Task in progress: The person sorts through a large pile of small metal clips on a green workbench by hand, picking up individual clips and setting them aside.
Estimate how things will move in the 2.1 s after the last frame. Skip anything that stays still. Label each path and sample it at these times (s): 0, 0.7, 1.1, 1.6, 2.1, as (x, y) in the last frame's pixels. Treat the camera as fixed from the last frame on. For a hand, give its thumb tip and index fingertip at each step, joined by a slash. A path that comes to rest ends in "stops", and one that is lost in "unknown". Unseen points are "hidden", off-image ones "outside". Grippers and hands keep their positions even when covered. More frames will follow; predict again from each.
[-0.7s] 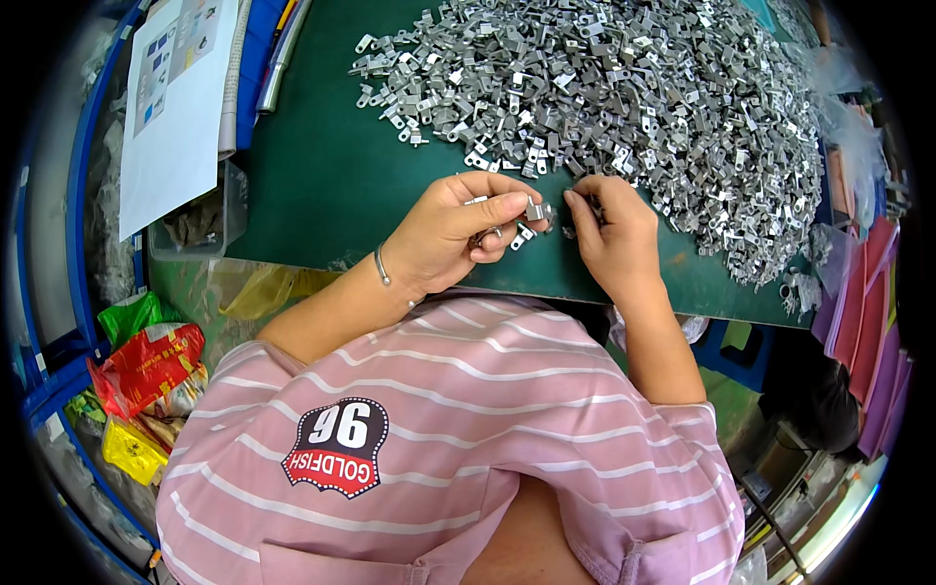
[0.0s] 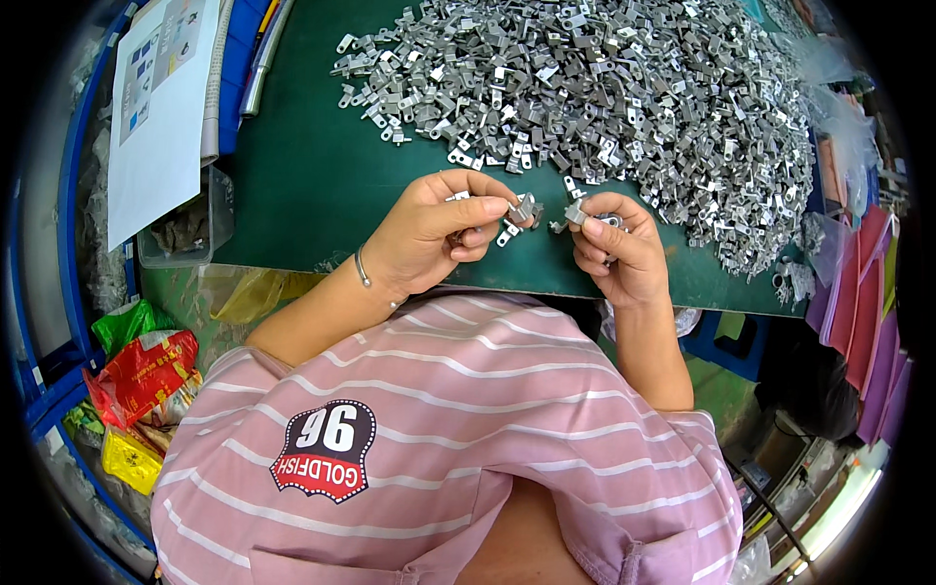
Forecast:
bunch of small metal clips: (507, 215) (494, 213) (494, 213) (479, 210) (481, 212)
small metal clip: (575, 214) (562, 221) (533, 217) stops
small metal clip: (573, 187) (573, 187) (571, 186) (583, 204) (573, 213)
handful of metal clips: (610, 225) (602, 230) (617, 217) (615, 226) (596, 257)
left hand: (494, 199)/(506, 202) (513, 212)/(519, 211) (517, 212)/(521, 212) (516, 211)/(526, 207) (519, 223)/(528, 211)
right hand: (590, 222)/(585, 204) (576, 227)/(570, 213) (580, 199)/(585, 192) (591, 208)/(582, 203) (590, 215)/(570, 211)

